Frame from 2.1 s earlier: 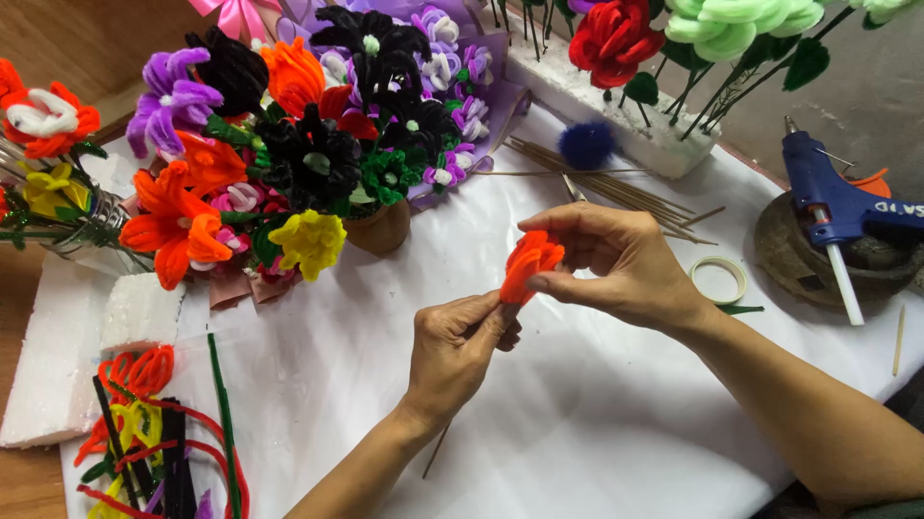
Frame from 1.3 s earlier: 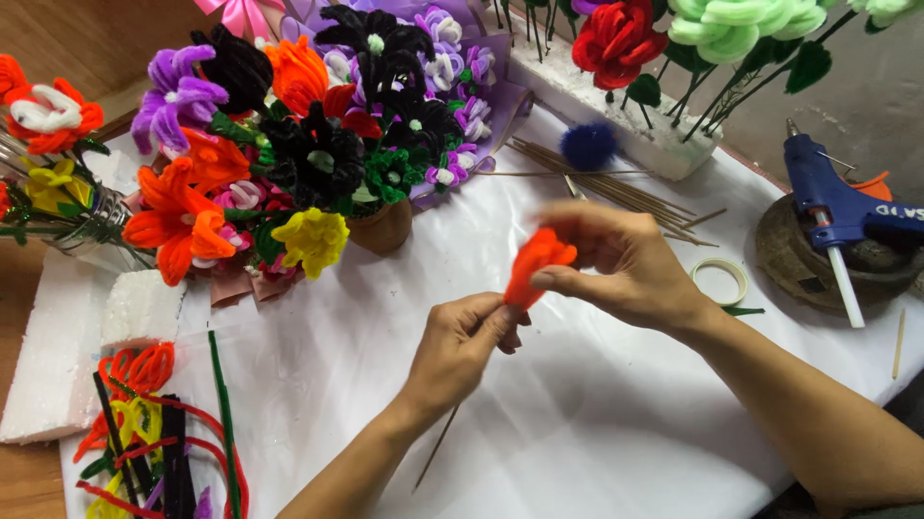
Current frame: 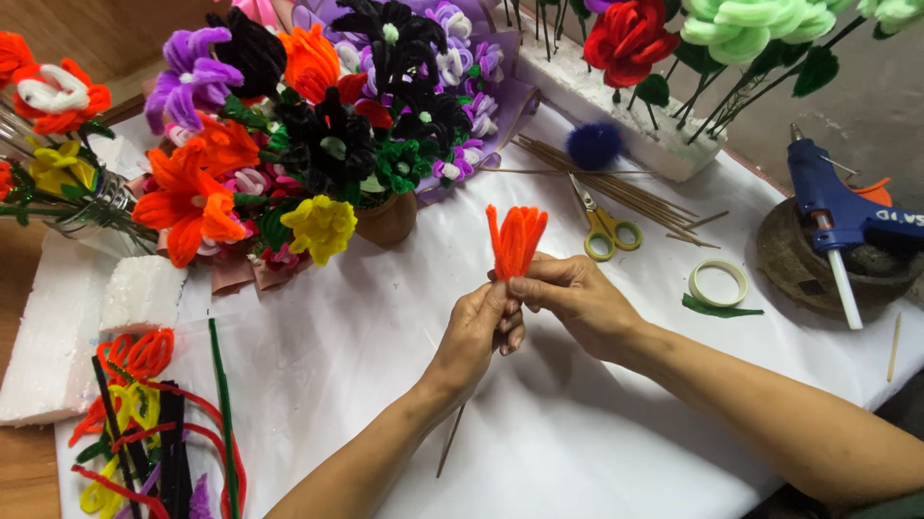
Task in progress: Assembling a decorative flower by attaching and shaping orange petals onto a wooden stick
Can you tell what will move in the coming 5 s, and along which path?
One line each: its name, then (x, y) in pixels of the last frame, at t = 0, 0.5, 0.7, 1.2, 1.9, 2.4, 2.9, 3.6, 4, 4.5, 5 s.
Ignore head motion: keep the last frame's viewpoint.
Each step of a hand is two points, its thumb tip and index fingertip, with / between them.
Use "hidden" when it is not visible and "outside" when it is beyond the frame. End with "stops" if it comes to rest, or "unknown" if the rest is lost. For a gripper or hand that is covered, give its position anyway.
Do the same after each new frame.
orange pipe-cleaner flower on a wooden stick: (513, 254) (527, 210) (509, 272) (494, 333) (491, 325) (487, 271) (488, 270) (486, 271) (489, 274) (494, 271) (495, 267)
left hand: (501, 278)/(515, 311) (503, 280)/(504, 257) (490, 279)/(486, 263) (499, 341)/(501, 310) (491, 326)/(490, 335) (494, 273)/(491, 265) (486, 272)/(482, 267) (484, 270)/(481, 276) (493, 275)/(483, 276) (489, 273)/(484, 280) (491, 266)/(489, 263)
right hand: (510, 288)/(501, 286) (546, 234)/(535, 246) (546, 292)/(537, 283) (509, 335)/(507, 331) (515, 322)/(501, 311) (498, 267)/(502, 266) (497, 265)/(501, 263) (499, 268)/(500, 264) (508, 273)/(500, 273) (507, 274)/(504, 271) (512, 265)/(495, 263)

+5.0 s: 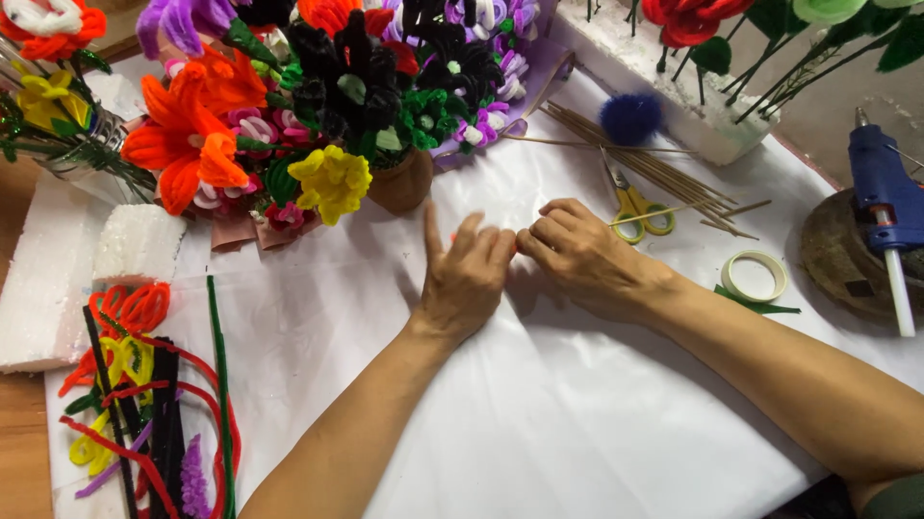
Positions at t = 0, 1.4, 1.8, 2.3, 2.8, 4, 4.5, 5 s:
orange pipe-cleaner flower on a wooden stick: (515, 245) (497, 241) (496, 233) (487, 215) (503, 223) (488, 232) stops
left hand: (511, 243)/(508, 240) (538, 257)/(529, 242) (532, 240)/(537, 228) (507, 230)/(517, 238) (531, 241)/(547, 235) (526, 241)/(535, 234) (525, 241)/(534, 230) (521, 239)/(536, 241)
right hand: (534, 244)/(516, 240) (532, 256)/(525, 255) (525, 258)/(520, 259) (534, 259)/(535, 262) (535, 250)/(528, 268) (537, 259)/(535, 264) (537, 259)/(531, 259) (532, 260)/(537, 254)

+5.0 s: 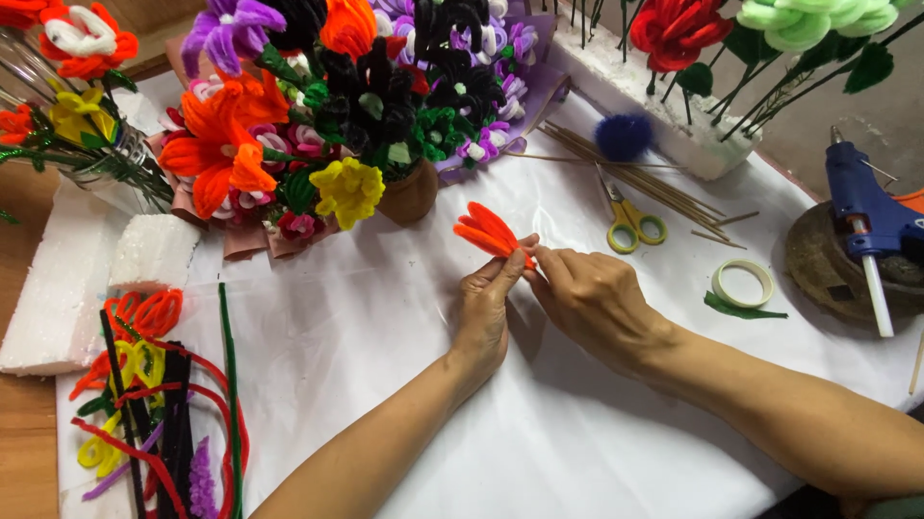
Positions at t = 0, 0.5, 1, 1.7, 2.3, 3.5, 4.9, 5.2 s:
orange pipe-cleaner flower on a wooden stick: (497, 239) (503, 238) (501, 240) (507, 238) (498, 236) (518, 240) (548, 229) (550, 220)
left hand: (523, 248)/(537, 250) (525, 251)/(538, 258) (526, 245)/(541, 259) (532, 246)/(544, 256) (517, 245)/(530, 251) (533, 258)/(542, 272) (544, 261)/(566, 296) (539, 263)/(544, 241)
right hand: (533, 268)/(538, 262) (528, 278)/(537, 284) (517, 289)/(515, 294) (529, 279)/(528, 277) (534, 259)/(544, 263) (542, 259)/(551, 257) (550, 246)/(542, 271) (553, 239)/(546, 261)

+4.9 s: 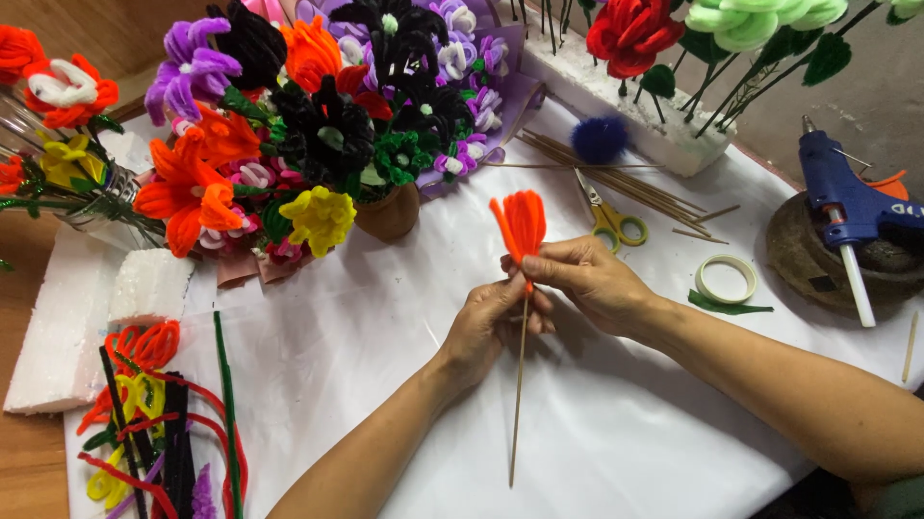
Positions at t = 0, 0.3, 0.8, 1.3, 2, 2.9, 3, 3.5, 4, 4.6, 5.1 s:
orange pipe-cleaner flower on a wooden stick: (523, 238) (523, 230) (487, 250) (479, 248) (477, 251) (526, 266) (521, 261) (521, 258) (526, 253) (527, 257) (533, 247)
left hand: (521, 269)/(546, 303) (514, 272)/(521, 249) (494, 261)/(490, 247) (504, 263)/(509, 248) (505, 261)/(517, 260) (526, 278)/(549, 300) (524, 277)/(541, 301) (514, 276)/(525, 304) (517, 272)/(530, 290) (526, 284)/(534, 307) (533, 282)/(540, 304)
right hand: (524, 255)/(520, 280) (527, 248)/(523, 270) (513, 297)/(502, 280) (516, 278)/(504, 293) (504, 288)/(502, 292) (527, 255)/(527, 209) (518, 271)/(514, 225) (507, 291)/(496, 290) (513, 275)/(510, 276) (512, 282)/(511, 287) (506, 267)/(510, 282)

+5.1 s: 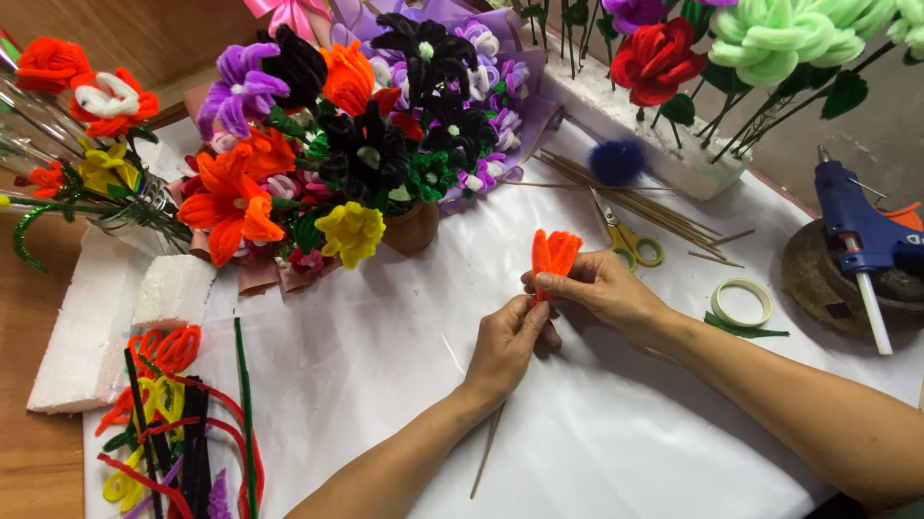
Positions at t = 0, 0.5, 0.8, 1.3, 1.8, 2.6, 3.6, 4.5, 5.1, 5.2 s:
orange pipe-cleaner flower on a wooden stick: (550, 264) (536, 270) (533, 269) (521, 267) (531, 267) (507, 274) (487, 260) (541, 275) (546, 268) (551, 267)
left hand: (549, 298)/(554, 320) (532, 296)/(545, 323) (531, 293)/(546, 323) (519, 294)/(533, 321) (518, 291)/(554, 330) (522, 284)/(538, 288) (496, 275)/(514, 285) (544, 302)/(558, 327) (540, 297)/(533, 285) (532, 296)/(538, 293)
right hand: (525, 282)/(527, 297) (531, 293)/(523, 305) (528, 310)/(512, 295) (532, 314)/(537, 296) (532, 300)/(524, 309) (526, 303)/(520, 317) (541, 285)/(538, 288) (555, 277)/(548, 232) (576, 256)/(569, 221) (577, 252)/(573, 214)

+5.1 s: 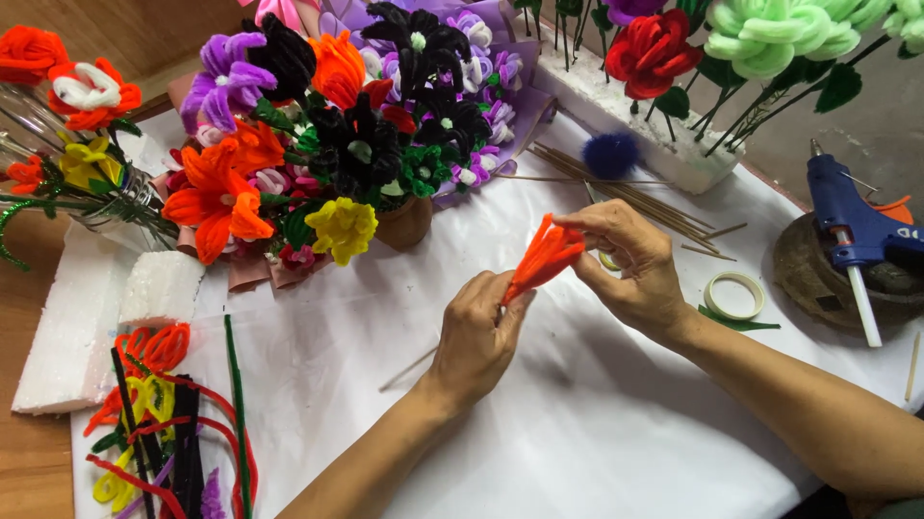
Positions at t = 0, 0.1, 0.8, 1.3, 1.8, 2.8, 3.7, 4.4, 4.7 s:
orange pipe-cleaner flower on a wooden stick: (540, 262) (545, 261) (535, 340) (533, 325) (524, 320) (538, 330) stops
left hand: (534, 291)/(527, 279) (526, 291)/(532, 288) (545, 326)/(549, 299) (523, 301)/(533, 278) (520, 301)/(529, 278) (520, 310)/(536, 291) (526, 314)/(543, 299) (525, 311)/(543, 290) (524, 311)/(540, 290)
right hand: (570, 250)/(563, 215) (570, 246)/(566, 207) (575, 282)/(574, 256) (546, 298)/(528, 295) (549, 337)/(524, 326) (541, 307)/(526, 304) (532, 294)/(517, 300) (542, 310)/(541, 301) (540, 293)/(535, 288)

